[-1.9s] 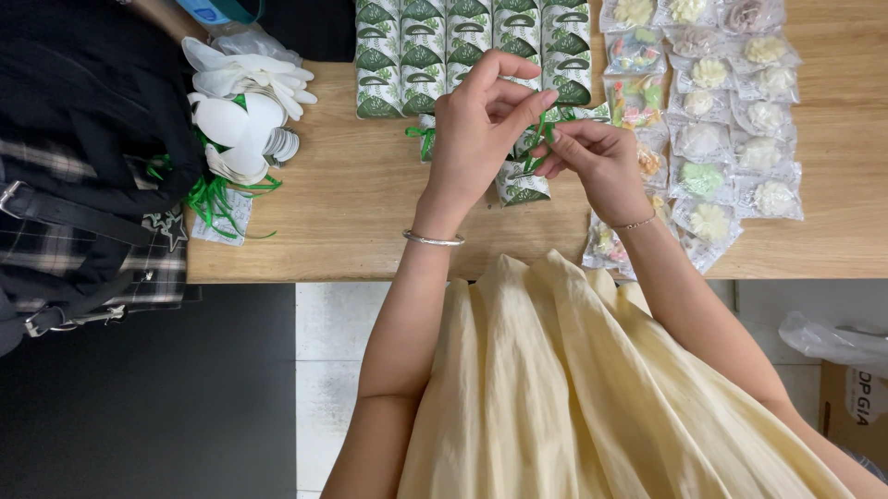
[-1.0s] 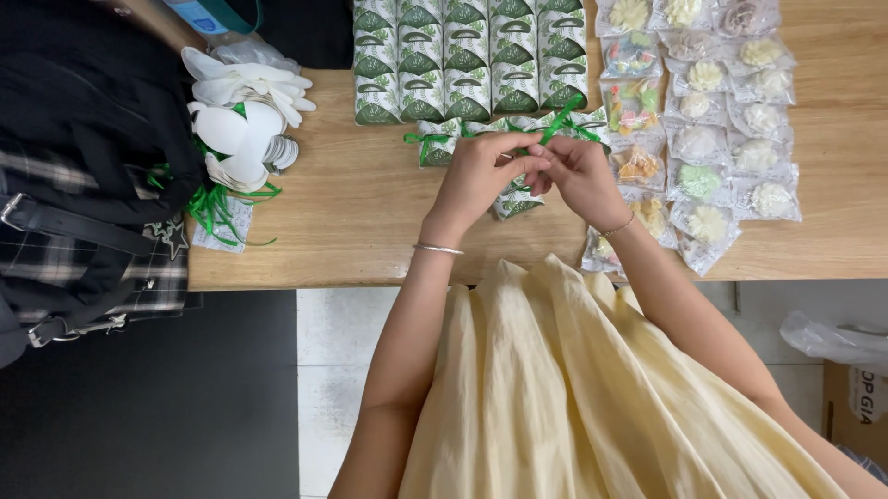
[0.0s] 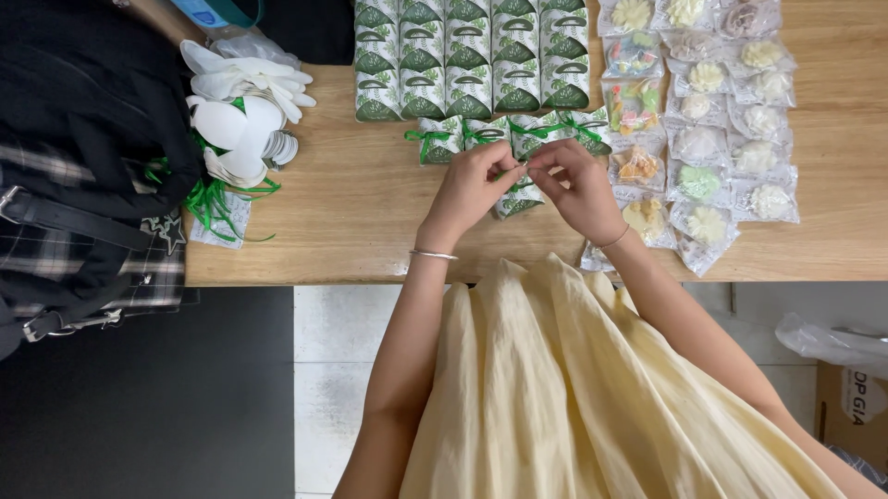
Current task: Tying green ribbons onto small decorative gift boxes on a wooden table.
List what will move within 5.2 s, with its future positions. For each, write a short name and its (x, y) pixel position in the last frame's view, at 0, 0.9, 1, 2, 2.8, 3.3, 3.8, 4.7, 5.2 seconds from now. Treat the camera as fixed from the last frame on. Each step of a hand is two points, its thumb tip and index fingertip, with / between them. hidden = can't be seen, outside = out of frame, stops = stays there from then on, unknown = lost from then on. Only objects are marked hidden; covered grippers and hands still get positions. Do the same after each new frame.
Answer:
thin green ribbon: (524, 166) (514, 205) (508, 198) (512, 191) (513, 189) (512, 195) stops
left hand: (522, 170)/(500, 171) (504, 195)/(494, 201) (489, 193)/(482, 199) (413, 201)/(405, 209) (479, 211)/(465, 180) (493, 205)/(492, 208) (484, 208)/(493, 210) (507, 202)/(506, 193) (510, 207)/(503, 186)
right hand: (534, 173)/(533, 163) (523, 206)/(519, 200) (527, 204)/(529, 201) (591, 183)/(597, 190) (567, 200)/(582, 168) (534, 204)/(543, 199) (532, 214)/(529, 216) (523, 192)/(516, 187) (521, 201)/(514, 196)

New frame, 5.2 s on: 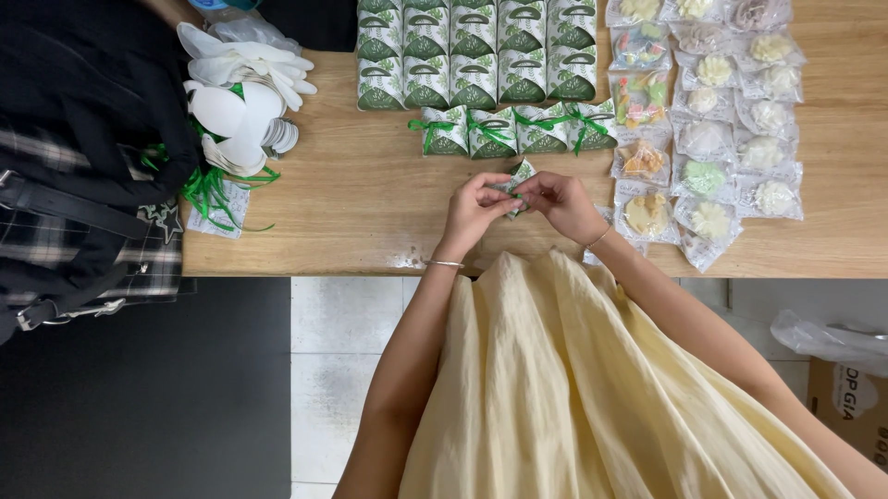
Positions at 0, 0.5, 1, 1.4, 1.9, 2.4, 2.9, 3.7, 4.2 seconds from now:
left hand: (516, 203)/(508, 181) (513, 200)/(508, 198) (516, 201)/(509, 198) (520, 205)/(517, 198) (514, 206)/(516, 208) (513, 206)/(513, 208) (493, 210)/(495, 215) (474, 197)/(471, 205) (528, 214)/(509, 163)
right hand: (526, 197)/(519, 191) (521, 198)/(518, 195) (530, 192)/(526, 189) (528, 205)/(526, 195) (550, 194)/(550, 189) (527, 201)/(529, 203) (546, 191)/(549, 188) (555, 188)/(553, 183) (574, 200)/(572, 197)

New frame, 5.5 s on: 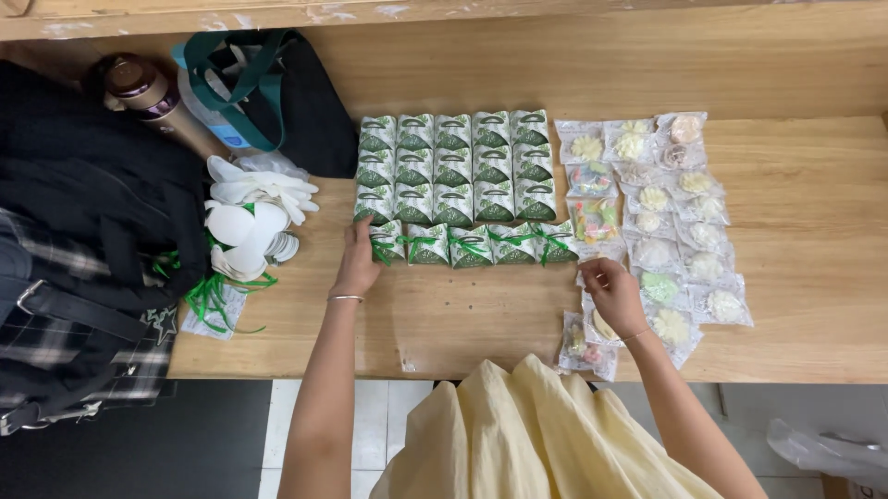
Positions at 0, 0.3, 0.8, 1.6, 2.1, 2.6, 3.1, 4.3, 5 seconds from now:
green and white leaf-print gift box: (387, 243) (372, 256) stops
thin green ribbon: (386, 245) (357, 254) stops
green and white leaf-print gift box: (536, 201) (536, 201) (536, 201) (536, 201) (536, 201) (536, 201) (536, 201) (533, 213) (516, 326)
thin green ribbon: hidden hidden hidden (257, 307) (380, 341) (496, 367) (520, 278) (535, 289) (514, 297)
left hand: (385, 264)/(375, 219) (390, 293)/(339, 262) (278, 328)/(233, 321) (297, 325)/(286, 317) (491, 374)/(493, 369) (498, 325)/(495, 308) (470, 356)/(456, 331) (450, 363)/(438, 341) (514, 347)/(508, 305)
right hand: (586, 274)/(583, 270) (578, 259)/(579, 246) (564, 247)/(586, 217) (565, 262)/(579, 230) (490, 352)/(448, 336) (544, 321)/(537, 319) (574, 251)/(576, 252) (538, 211)/(540, 200) (526, 322)/(525, 315)

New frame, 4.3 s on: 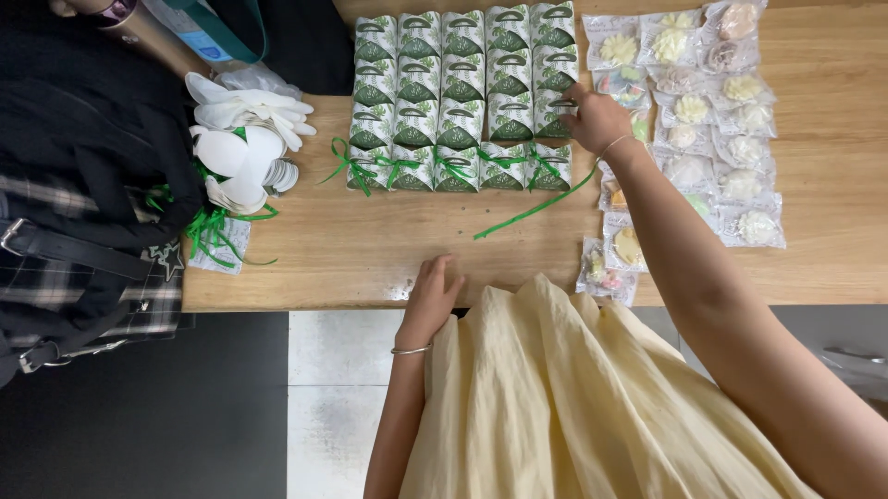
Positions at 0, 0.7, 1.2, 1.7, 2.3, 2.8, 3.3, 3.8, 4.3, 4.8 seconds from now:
green and white leaf-print gift box: (555, 115) (531, 239) (534, 232) (533, 236) (524, 241) (527, 241) (540, 225) (531, 235) (535, 240) (535, 242)
thin green ribbon: (552, 202) (529, 210) (548, 221) (546, 227) (531, 235) (535, 235) (557, 213) (556, 200) (553, 198) (554, 209)
left hand: (461, 278)/(449, 256) (528, 262)/(523, 218) (524, 244)/(511, 229) (517, 223)/(525, 211) (506, 232)/(496, 228) (481, 212)/(482, 215) (514, 199)/(525, 195) (541, 209)/(542, 195) (560, 208)/(554, 184) (547, 235)/(547, 203)
right hand: (561, 115)/(564, 101) (542, 236)/(541, 229) (561, 249)/(558, 254) (557, 243)/(553, 247) (551, 236)/(549, 240) (599, 235)/(589, 231) (591, 224)/(575, 201) (568, 197)/(551, 207) (541, 224)/(543, 237) (542, 217)/(548, 247)

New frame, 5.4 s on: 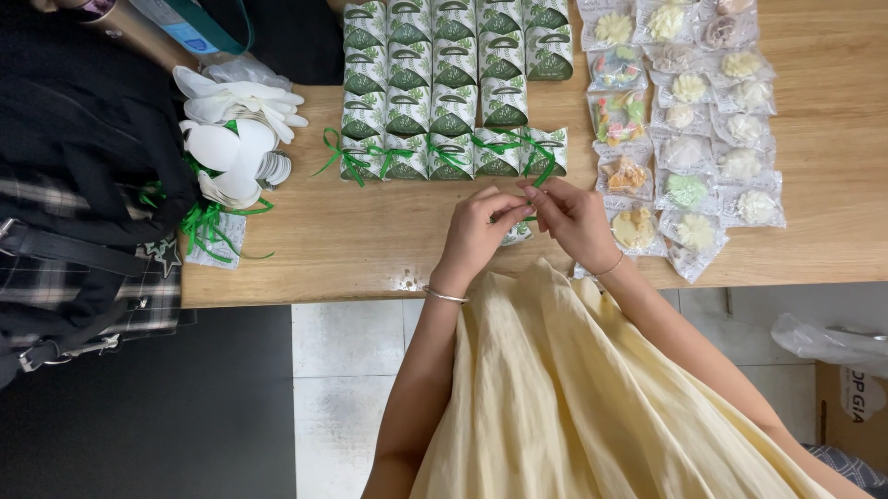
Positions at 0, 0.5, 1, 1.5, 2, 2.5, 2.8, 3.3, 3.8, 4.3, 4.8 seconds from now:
thin green ribbon: (540, 182) (523, 201) (525, 221) (528, 239) (528, 236) (540, 239) (530, 241) (522, 229) (522, 232) (518, 237) (524, 230)
left hand: (528, 211)/(523, 205) (519, 209)/(515, 219) (512, 206)/(508, 208) (519, 235)/(515, 234) (520, 250)/(517, 255) (500, 271)/(487, 272) (475, 268)/(462, 270) (453, 243)/(445, 247) (504, 245)/(489, 217) (494, 239)/(489, 242) (506, 229)/(514, 223)
right hand: (532, 195)/(528, 199) (527, 218)/(516, 193) (536, 215)/(527, 208) (548, 227)/(534, 225) (539, 245)/(533, 237) (577, 201)/(577, 214) (596, 194)/(592, 210) (605, 190)/(598, 206) (560, 226)/(564, 206) (557, 247)/(555, 239) (540, 234)/(529, 228)

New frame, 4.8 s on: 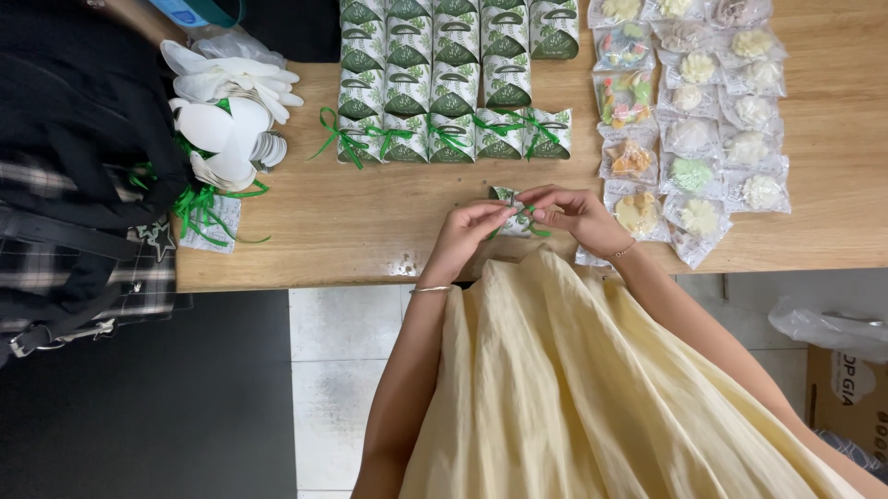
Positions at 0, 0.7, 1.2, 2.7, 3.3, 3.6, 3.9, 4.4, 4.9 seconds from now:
green and white leaf-print gift box: (512, 213) (508, 220) (513, 226) (512, 223) (506, 193) (507, 198) (505, 198) (508, 197) (505, 203)
thin green ribbon: (522, 215) (512, 204) (511, 211) (506, 224) (509, 192) (510, 190) (510, 188) (515, 192) (508, 194)
left hand: (503, 214)/(511, 208) (509, 210)/(484, 198) (514, 218)/(508, 211) (507, 205)/(508, 211) (480, 193)/(481, 194) (479, 189)/(482, 200) (474, 185)/(477, 195) (460, 226)/(460, 230) (458, 230)/(456, 233)
right hand: (538, 218)/(526, 213) (523, 206)/(523, 194) (521, 218)/(513, 210) (524, 218)/(518, 210) (547, 190)/(549, 189) (549, 188)/(550, 184) (546, 186)/(546, 183) (594, 177)/(596, 147) (521, 203)/(522, 195)

